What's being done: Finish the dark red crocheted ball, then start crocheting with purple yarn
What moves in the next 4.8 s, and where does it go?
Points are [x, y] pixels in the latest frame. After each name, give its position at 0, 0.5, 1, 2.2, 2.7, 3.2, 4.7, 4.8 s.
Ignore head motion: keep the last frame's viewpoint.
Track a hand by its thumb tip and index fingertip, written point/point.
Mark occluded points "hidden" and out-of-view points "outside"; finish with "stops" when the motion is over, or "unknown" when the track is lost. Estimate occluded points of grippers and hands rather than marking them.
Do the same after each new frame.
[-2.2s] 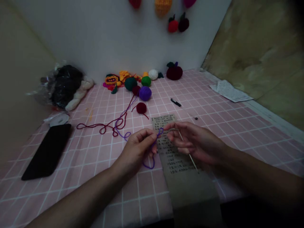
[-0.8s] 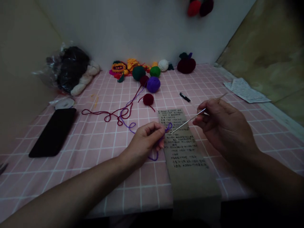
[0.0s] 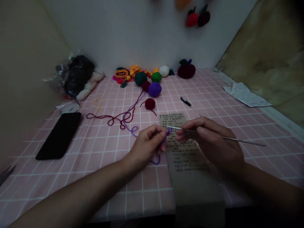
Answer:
metal crochet hook: [211, 136] [209, 141] [203, 144] [197, 153] [200, 150] [204, 147] [212, 139] [213, 139]
purple yarn strand: [169, 131] [166, 128] [173, 132] [171, 135] [174, 135] [177, 138] [189, 139] [190, 139]
left hand: [170, 132]/[167, 136] [167, 129]/[164, 133] [173, 135]/[169, 137] [171, 132]/[167, 137] [172, 135]/[169, 134] [174, 138]/[171, 134] [157, 114]/[171, 119] [159, 116]/[171, 121]
right hand: [194, 130]/[184, 130] [185, 130]/[183, 132] [184, 133]/[178, 134] [179, 143]/[176, 138] [181, 137]/[177, 133] [183, 136]/[183, 133] [194, 130]/[190, 130] [195, 130]/[190, 130]

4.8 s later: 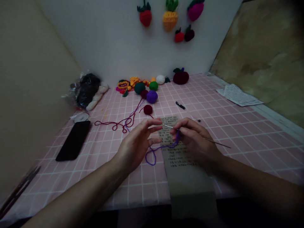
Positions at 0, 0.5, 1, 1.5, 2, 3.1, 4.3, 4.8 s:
metal crochet hook: [195, 135] [204, 136] [200, 143] [197, 137] [195, 135] [188, 140] [185, 144] [186, 143]
purple yarn strand: [177, 137] [179, 133] [178, 139] [174, 130] [172, 130] [168, 130] [165, 133] [165, 133]
left hand: [149, 119]/[159, 122] [154, 126]/[165, 127] [149, 98]/[196, 115] [167, 130]/[172, 118] [171, 139]/[169, 133] [168, 133]/[169, 143] [166, 135]/[168, 129] [168, 135]/[168, 130]
right hand: [181, 129]/[177, 129] [185, 126]/[181, 126] [177, 132]/[175, 135] [180, 127]/[176, 127] [179, 127]/[175, 128] [175, 133]/[171, 130] [174, 138]/[170, 137] [174, 137]/[171, 137]

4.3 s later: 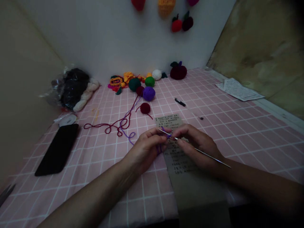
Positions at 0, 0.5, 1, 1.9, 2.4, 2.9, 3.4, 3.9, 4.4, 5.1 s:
metal crochet hook: [193, 148] [193, 147] [189, 144] [190, 136] [190, 133] [191, 130] [191, 129] [192, 129] [193, 127] [194, 126]
purple yarn strand: [167, 136] [168, 137] [162, 134] [160, 132] [161, 133] [161, 132] [160, 131] [160, 132] [161, 133] [162, 133]
left hand: [169, 139]/[170, 131] [172, 139]/[171, 133] [169, 137]/[166, 128] [165, 135]/[164, 130] [165, 135]/[165, 131] [165, 134]/[164, 131] [165, 134]/[163, 130] [165, 135]/[164, 131] stops
right hand: [178, 141]/[174, 140] [179, 140]/[175, 141] [175, 139]/[174, 140] [176, 134]/[179, 144] [177, 130]/[180, 141] [178, 128]/[181, 139] [179, 128]/[183, 138] [179, 128]/[183, 138] [181, 128]/[188, 136] [181, 126]/[190, 136]

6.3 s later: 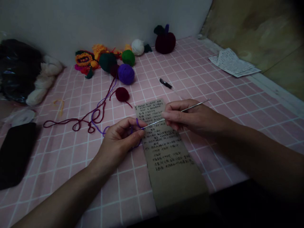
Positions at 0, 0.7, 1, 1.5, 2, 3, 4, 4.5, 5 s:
metal crochet hook: [176, 114] [173, 116] [172, 117] [173, 117] [174, 117] [168, 122] [160, 143] [161, 142] [164, 141]
left hand: [145, 132]/[144, 127] [145, 132]/[144, 128] [145, 132]/[144, 127] [145, 132]/[144, 127] [144, 130]/[143, 127] [143, 130]/[142, 122] [140, 129]/[136, 110] [140, 132]/[136, 109] [140, 131]/[136, 110]
right hand: [162, 116]/[170, 126] [160, 117]/[169, 128] [160, 117]/[167, 129] [159, 117]/[167, 128] [159, 120]/[168, 130] [153, 121]/[158, 131] [150, 137]/[151, 140] [151, 138]/[148, 140] [153, 136]/[151, 139]

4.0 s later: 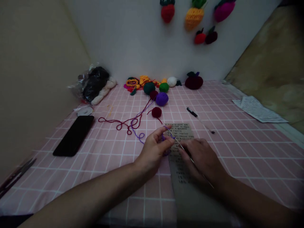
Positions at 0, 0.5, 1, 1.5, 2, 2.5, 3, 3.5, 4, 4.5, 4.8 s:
metal crochet hook: [189, 157] [193, 155] [194, 155] [192, 157] [200, 156] [200, 157] [198, 158] [202, 156] [201, 158] [200, 157] [205, 155]
left hand: [178, 140]/[172, 126] [179, 141]/[172, 125] [179, 141]/[173, 126] [180, 144]/[175, 128] [172, 138]/[171, 126] [171, 138]/[171, 125] [173, 143]/[174, 128] [174, 141]/[175, 129] stops
right hand: [181, 149]/[179, 153] [184, 150]/[180, 151] [185, 149]/[181, 151] [181, 151]/[177, 150] [188, 150]/[185, 151] [190, 149]/[187, 151] [188, 151]/[185, 154] [189, 150]/[186, 153] [189, 151]/[185, 153] [189, 149]/[186, 153] [191, 147]/[189, 153]

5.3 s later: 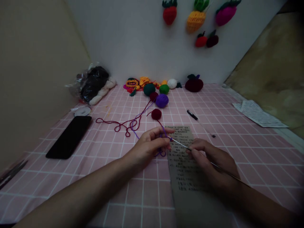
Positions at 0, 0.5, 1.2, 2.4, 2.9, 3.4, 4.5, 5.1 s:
metal crochet hook: [207, 161] [201, 163] [202, 162] [196, 165] [203, 165] [207, 160] [201, 159] [202, 159]
left hand: [172, 141]/[175, 132] [174, 142]/[173, 132] [172, 139]/[173, 131] [177, 148]/[175, 133] [171, 142]/[172, 129] [171, 143]/[174, 131] [176, 145]/[179, 139] [178, 148]/[177, 137]
right hand: [193, 151]/[190, 157] [189, 154]/[186, 158] [190, 154]/[187, 156] [186, 155]/[182, 157] [192, 157]/[186, 157] [194, 155]/[190, 159] [189, 152]/[186, 157] [188, 151]/[183, 157]

